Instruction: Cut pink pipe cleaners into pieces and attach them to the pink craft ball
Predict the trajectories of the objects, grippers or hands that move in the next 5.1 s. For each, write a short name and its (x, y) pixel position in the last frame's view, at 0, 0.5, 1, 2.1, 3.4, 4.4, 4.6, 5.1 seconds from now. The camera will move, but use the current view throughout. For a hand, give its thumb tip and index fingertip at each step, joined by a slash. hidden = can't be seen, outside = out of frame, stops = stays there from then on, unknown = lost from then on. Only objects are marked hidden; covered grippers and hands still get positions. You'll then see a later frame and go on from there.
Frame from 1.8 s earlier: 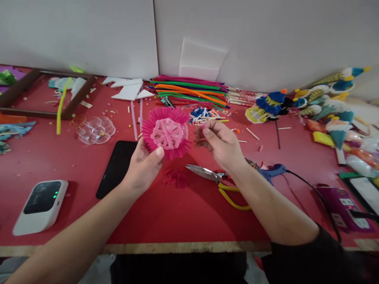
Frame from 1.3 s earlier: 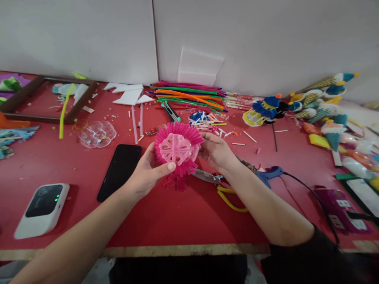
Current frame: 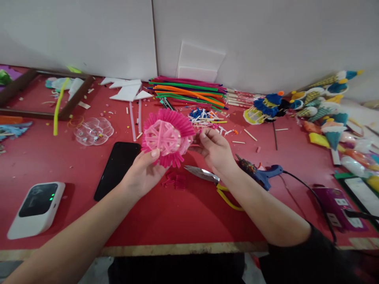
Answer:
pink craft ball with spiky ring: (168, 137) (158, 134) (162, 135) (162, 136) (158, 134) (166, 139) (167, 139) (164, 136)
short pink tube piece: (196, 134) (182, 149) (180, 151) (181, 150) hidden hidden hidden hidden
short pink tube piece: hidden hidden hidden hidden (188, 143) (185, 151) (186, 151) (183, 149)
left hand: (163, 148)/(164, 141) (164, 146)/(155, 132) (168, 150)/(158, 134) (169, 151)/(156, 144) (159, 146)/(151, 135) (171, 155)/(159, 137) (172, 155)/(161, 137) (165, 151)/(158, 139)
right hand: (199, 133)/(200, 139) (185, 149)/(192, 148) (181, 151)/(197, 148) (182, 150)/(194, 153) (189, 143)/(190, 142) (185, 154)/(196, 145) (187, 155)/(196, 146) (183, 149)/(188, 156)

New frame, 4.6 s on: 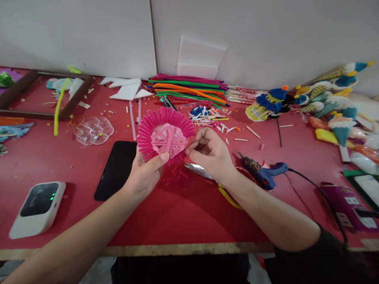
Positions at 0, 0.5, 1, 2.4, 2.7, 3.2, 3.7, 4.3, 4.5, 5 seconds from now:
pink craft ball with spiky ring: (166, 136) (163, 134) (165, 134) (166, 137) (144, 125) (148, 127) (155, 130) (162, 132) (163, 133) (165, 134)
short pink tube piece: hidden hidden hidden hidden hidden (177, 153) (185, 141) (183, 146) (183, 147) (186, 146)
left hand: (171, 153)/(160, 134) (164, 149)/(157, 137) (166, 149)/(158, 134) (168, 151)/(159, 136) (151, 135)/(142, 138) (149, 136)/(143, 139) (156, 140)/(150, 142) (161, 143)/(152, 133) (163, 145)/(154, 135) (167, 147)/(155, 135)
right hand: (187, 153)/(196, 143) (183, 147)/(188, 154) (182, 149)/(188, 152) (180, 152)/(189, 158) (177, 167)/(173, 163) (180, 155)/(178, 157) (187, 143)/(191, 145) (184, 148)/(191, 145) (184, 149)/(194, 145) (188, 148)/(199, 146)

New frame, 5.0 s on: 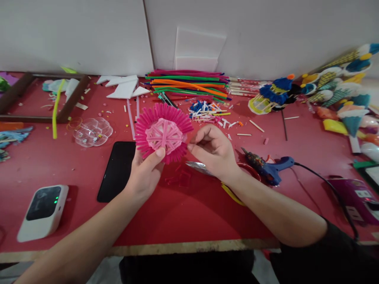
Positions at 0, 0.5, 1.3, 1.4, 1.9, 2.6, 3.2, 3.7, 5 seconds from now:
pink craft ball with spiky ring: (164, 133) (166, 135) (146, 127) (148, 127) (155, 131) (163, 134) (166, 135) (144, 126) (163, 134)
short pink tube piece: hidden hidden hidden hidden (185, 141) (182, 148) (187, 147) hidden hidden
left hand: (166, 147)/(154, 134) (168, 150)/(156, 135) (146, 135)/(143, 138) (147, 136)/(143, 143) (155, 142)/(147, 141) (161, 146)/(154, 135) (167, 149)/(152, 134) (147, 136)/(138, 140) (159, 144)/(154, 143)
right hand: (189, 147)/(199, 145) (191, 149)/(200, 147) (177, 168)/(177, 170) (177, 166)/(177, 170) (187, 142)/(191, 140) (180, 153)/(199, 139) (184, 152)/(196, 139) (175, 182)/(176, 177) (191, 149)/(183, 151)

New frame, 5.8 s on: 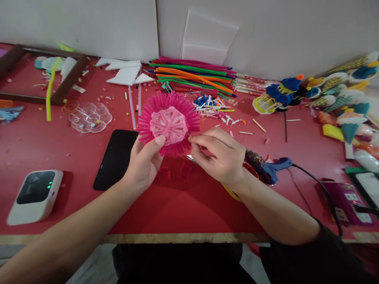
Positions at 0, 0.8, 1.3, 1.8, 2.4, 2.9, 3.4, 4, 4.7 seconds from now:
pink craft ball with spiky ring: (169, 124) (145, 113) (156, 120) (164, 124) (165, 125) (166, 125) (167, 126) (166, 125) (165, 123)
left hand: (167, 137)/(156, 133) (148, 125)/(139, 131) (150, 129)/(144, 132) (160, 131)/(157, 131) (161, 132)/(158, 129) (163, 133)/(157, 125) (163, 133)/(157, 133) (161, 132)/(155, 134) (158, 132)/(155, 132)
right hand: (197, 143)/(186, 148) (169, 168)/(167, 170) (194, 140)/(189, 143) (196, 142)/(188, 145) (194, 142)/(185, 143) (193, 144)/(185, 144) (192, 144)/(184, 146) (193, 144)/(182, 143) (196, 132)/(194, 139)

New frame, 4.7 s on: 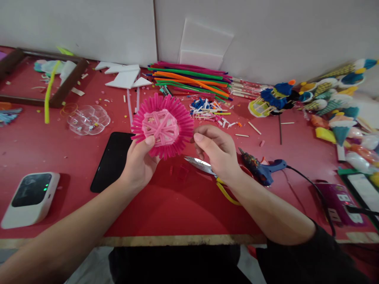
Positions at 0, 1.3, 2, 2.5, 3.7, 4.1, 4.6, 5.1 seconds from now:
pink craft ball with spiky ring: (162, 126) (165, 130) (169, 133) (174, 136) (178, 138) (175, 130) (179, 143) (181, 144)
left hand: (155, 135)/(153, 134) (161, 140)/(155, 128) (161, 143)/(161, 134) (170, 153)/(162, 133) (173, 165)/(148, 120) (172, 154)/(161, 130) (174, 157)/(159, 121) (173, 155)/(161, 123)
right hand: (192, 135)/(191, 141) (184, 145)/(186, 147) (190, 138)/(194, 147) (205, 130)/(204, 148) (208, 132)/(203, 146) (203, 131)/(203, 149) (210, 128)/(205, 147) (218, 129)/(217, 153)

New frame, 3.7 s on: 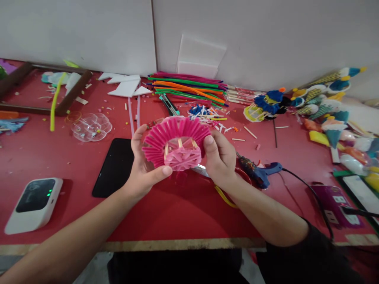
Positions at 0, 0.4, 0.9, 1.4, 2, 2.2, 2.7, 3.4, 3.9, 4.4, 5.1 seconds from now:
pink craft ball with spiky ring: (177, 144) (174, 136) (178, 149) (180, 149) (180, 145) (179, 151) (180, 158) stops
left hand: (172, 169)/(149, 128) (172, 159)/(161, 137) (173, 162)/(159, 128) (172, 160)/(161, 130) (178, 164)/(164, 135) (175, 164)/(166, 138) (177, 168)/(170, 135) (178, 168)/(171, 135) (178, 168)/(170, 135) (176, 168)/(170, 139) (175, 165)/(167, 136)
right hand: (204, 138)/(200, 151) (200, 137)/(200, 154) (206, 134)/(202, 152) (213, 136)/(214, 158) (206, 131)/(203, 152) (212, 130)/(201, 150) (203, 138)/(209, 157) (196, 140)/(205, 158) (198, 142)/(200, 152) (199, 142)/(200, 151) (203, 142)/(198, 146)

